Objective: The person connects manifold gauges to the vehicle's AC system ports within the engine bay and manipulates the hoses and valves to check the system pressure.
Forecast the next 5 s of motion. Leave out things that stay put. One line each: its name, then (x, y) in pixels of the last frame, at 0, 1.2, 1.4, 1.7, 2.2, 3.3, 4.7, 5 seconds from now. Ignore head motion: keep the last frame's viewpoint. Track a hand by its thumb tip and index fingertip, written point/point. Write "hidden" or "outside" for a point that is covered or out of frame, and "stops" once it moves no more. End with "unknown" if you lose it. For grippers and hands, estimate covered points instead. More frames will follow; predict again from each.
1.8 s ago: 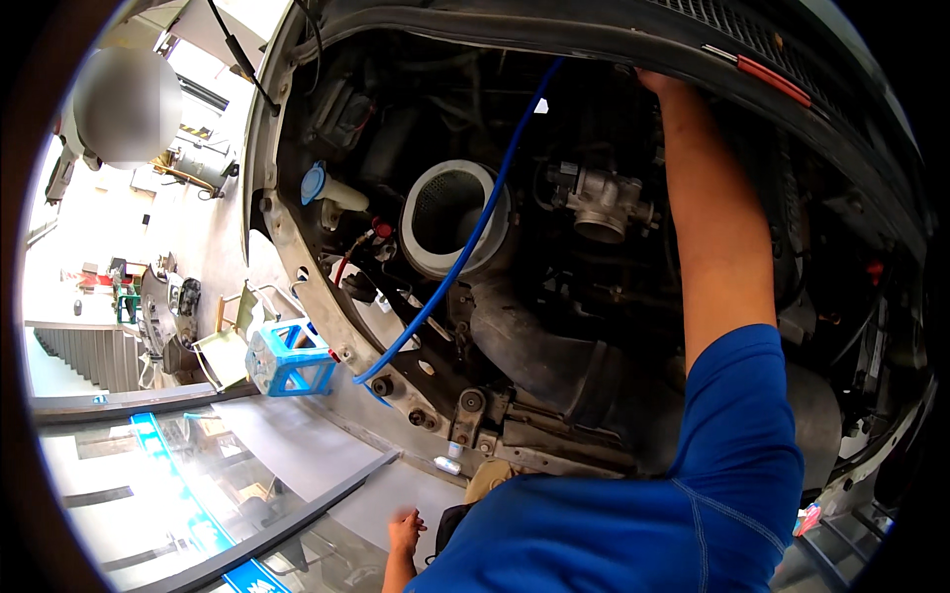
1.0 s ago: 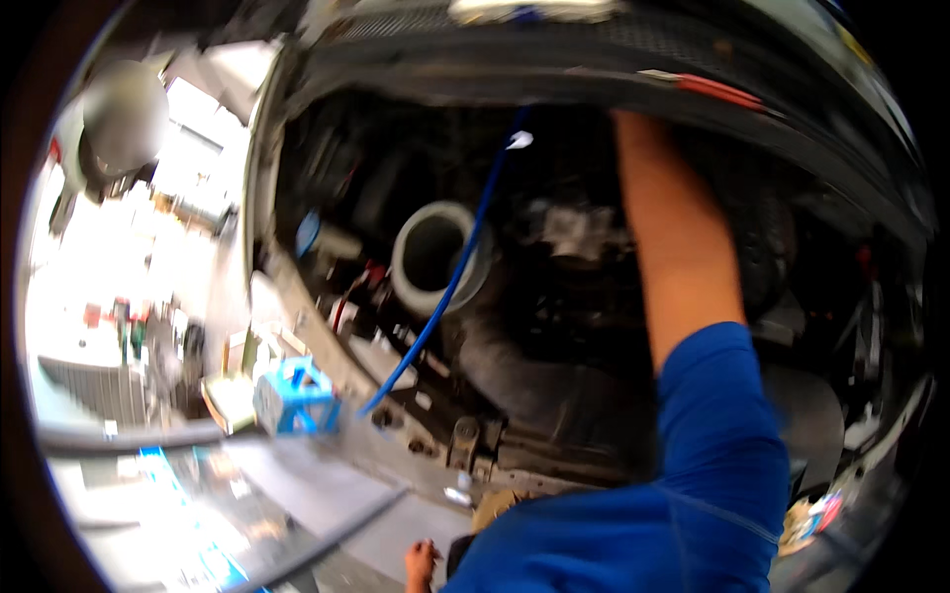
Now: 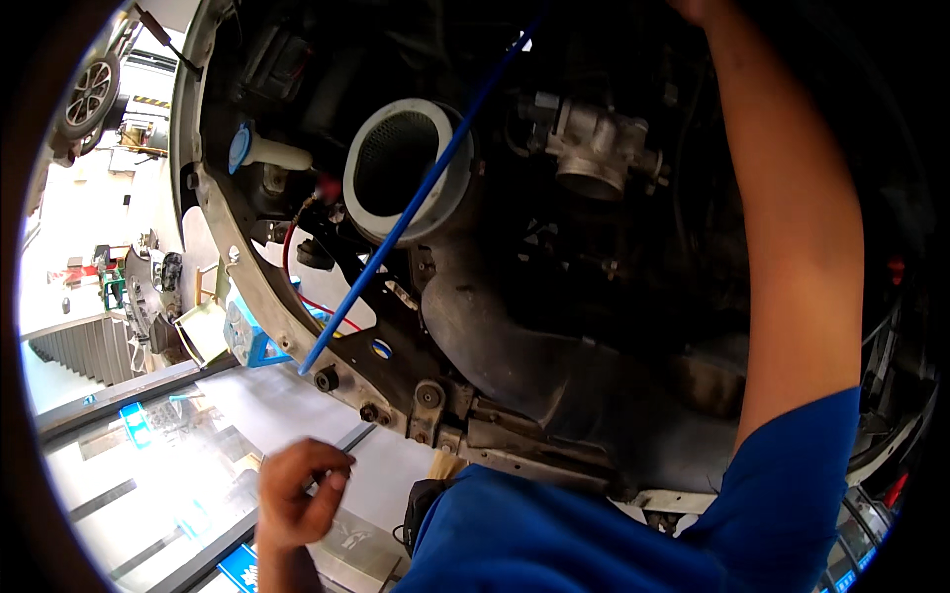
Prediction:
blue AC service hose with quick coupler: (420, 193) (443, 131) (438, 139) (459, 145) (498, 162) (542, 157) (558, 169) (556, 169)
left hand: (338, 476)/(344, 466) outside outside outside outside (557, 15)/outside outside outside

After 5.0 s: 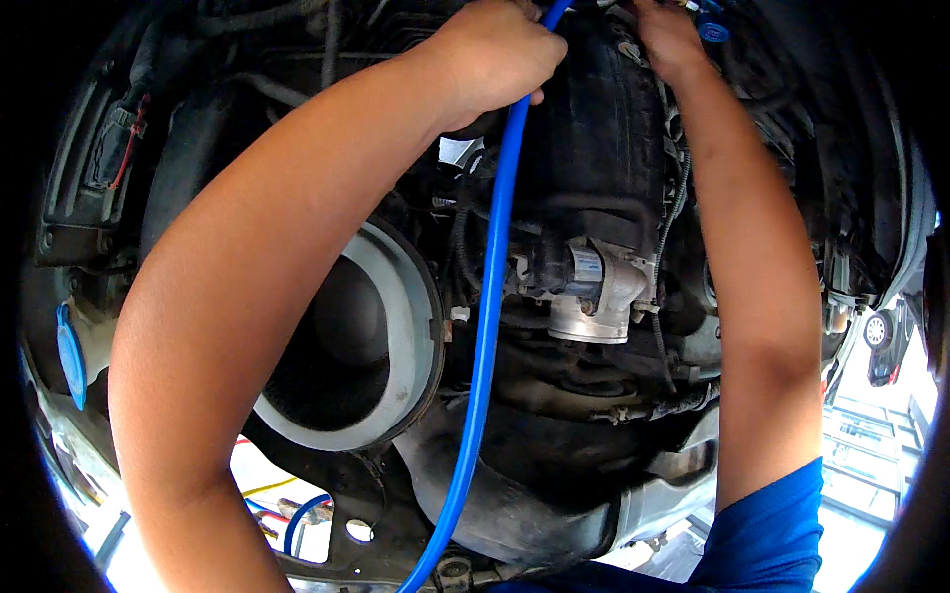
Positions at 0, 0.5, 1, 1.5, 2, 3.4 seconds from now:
blue AC service hose with quick coupler: (494, 274) (491, 271) (440, 276) (436, 291) (435, 302) (406, 338)
left hand: (555, 49)/(538, 28) (539, 53)/(535, 59) (602, 18)/outside outside (625, 2)/outside outside
right hand: outside (635, 8)/outside outside/(631, 1) outside outside outside

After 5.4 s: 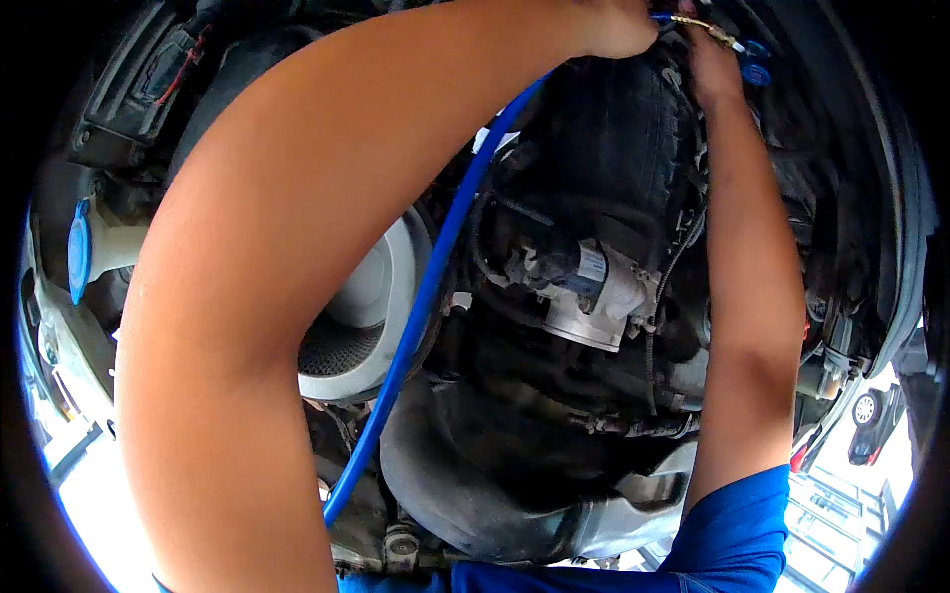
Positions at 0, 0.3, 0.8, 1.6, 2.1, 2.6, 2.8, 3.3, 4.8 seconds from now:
blue AC service hose with quick coupler: (432, 282) (432, 290) (427, 304) (472, 314) (483, 319) (473, 317) (475, 319) (396, 307) (425, 280)
left hand: (645, 21)/(627, 19) (639, 27)/(628, 27) (584, 58)/(565, 59) (558, 98)/(535, 94) (554, 96)/(532, 91) (545, 82)/(535, 82) (553, 72)/(536, 69) outside (515, 44)/(507, 54)
right hand: (691, 7)/(679, 8) (687, 19)/(689, 29) (776, 90)/(733, 78) (771, 80)/(748, 54) (767, 69)/(743, 58) (774, 86)/(753, 66) (781, 83)/(757, 74) (775, 61)/(745, 46) (748, 39)/(736, 37)

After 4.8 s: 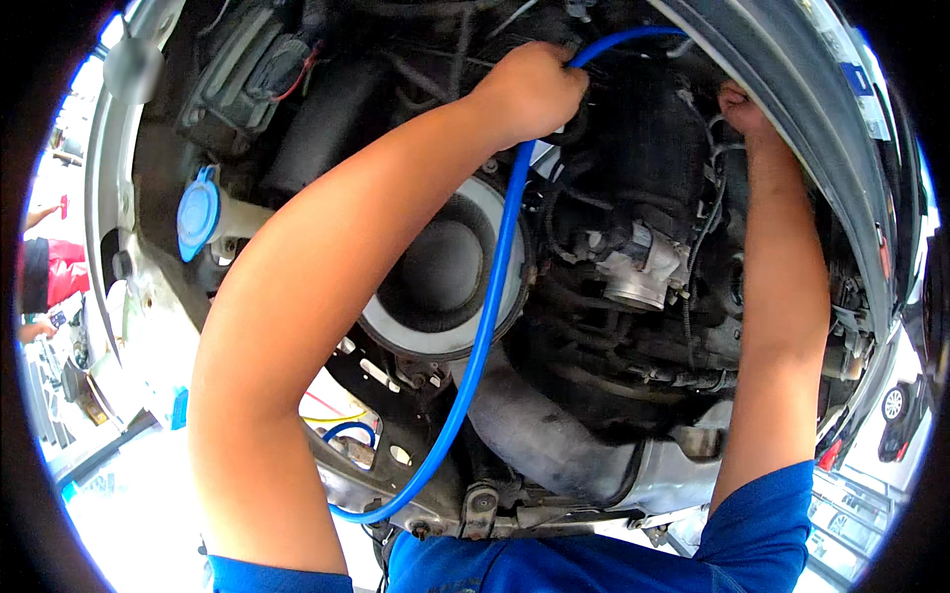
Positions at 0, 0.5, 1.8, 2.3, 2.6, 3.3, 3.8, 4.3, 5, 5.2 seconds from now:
blue AC service hose with quick coupler: (500, 267) (483, 284) outside (292, 506) (339, 419) (458, 417) (352, 489) (298, 486) (317, 466) (317, 461)
left hand: (576, 79)/(566, 84) (581, 77)/(574, 65) outside (285, 538)/(286, 529) (337, 483)/(340, 481) (347, 430)/(347, 428) (320, 502)/(289, 476) (281, 522)/(282, 519) (248, 460)/(251, 459) (246, 448)/(251, 446)
right hand: (746, 53)/(737, 52) (753, 56)/(736, 55) outside (412, 568)/(413, 540) (452, 542)/(459, 517) (484, 520)/(491, 508) (393, 484)/(385, 477) (290, 458)/(299, 454) (471, 510)/(479, 502) (496, 507)/(505, 500)

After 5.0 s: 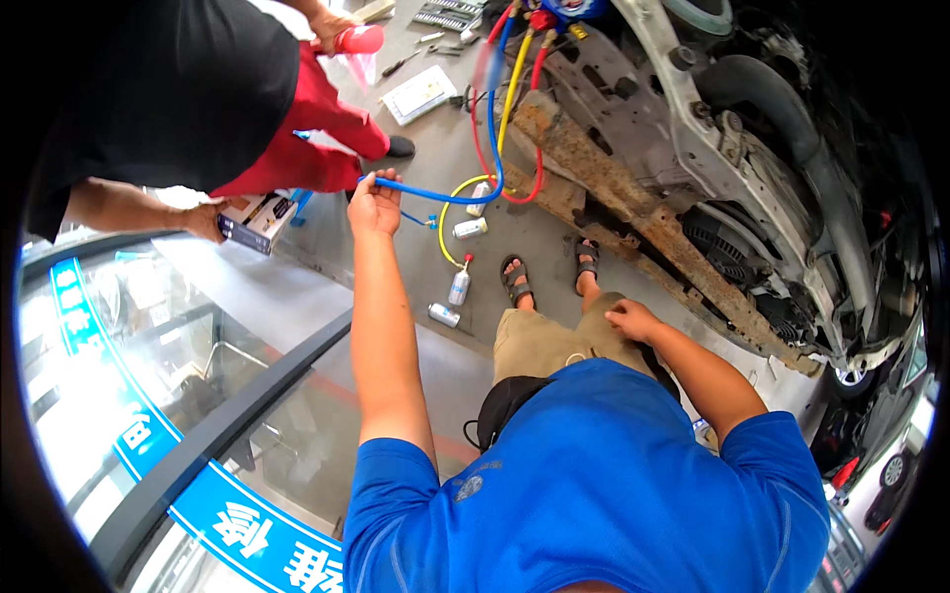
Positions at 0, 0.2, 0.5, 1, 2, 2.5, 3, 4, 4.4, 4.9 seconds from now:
blue AC service hose with quick coupler: (457, 200) (456, 194) (443, 210) (454, 179) (474, 203) (458, 192) (444, 90) (386, 162) (409, 149) (430, 141)
left hand: (369, 175)/(374, 174) (377, 156)/(385, 155) (373, 168)/(377, 169) (511, 300)/(496, 257) (366, 75)/(379, 72) (311, 70)/(313, 58) outside outside outside (517, 6)/(529, 1)
right hand: (606, 313)/(610, 312) (629, 320)/(633, 320) (623, 331)/(627, 329) (488, 138)/(462, 176) (686, 213)/(673, 180) (735, 221)/(719, 199) (666, 160)/(630, 110) outside/(413, 0) (518, 47)/(529, 63) (571, 30)/(613, 47)

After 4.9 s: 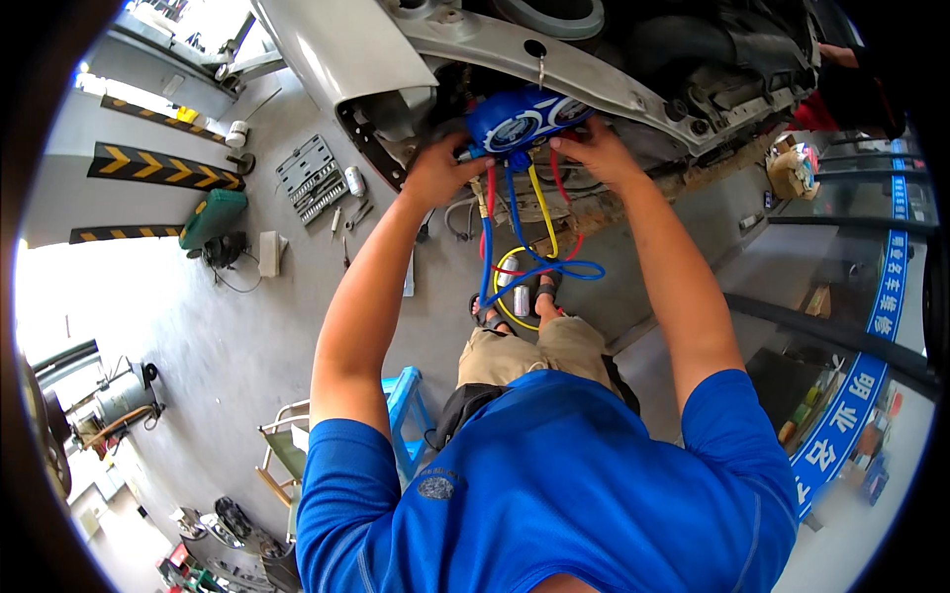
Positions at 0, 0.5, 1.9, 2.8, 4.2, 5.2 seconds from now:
blue AC service hose with quick coupler: (497, 294) (523, 284) (493, 292) stops
blue manifold gauge set: (527, 120) (527, 134) (527, 127) (477, 176) (496, 179) (503, 167)
left hand: (489, 161)/(475, 142) (494, 195)/(473, 175) (478, 161)/(471, 159) (497, 208)/(477, 196) (518, 213)/(494, 214) (527, 209)/(505, 202)
right hand: (555, 143)/(569, 114) (538, 158)/(543, 126) (537, 172)/(547, 136) (646, 235)/(621, 212) (438, 76)/(455, 80) (431, 78)/(454, 86)

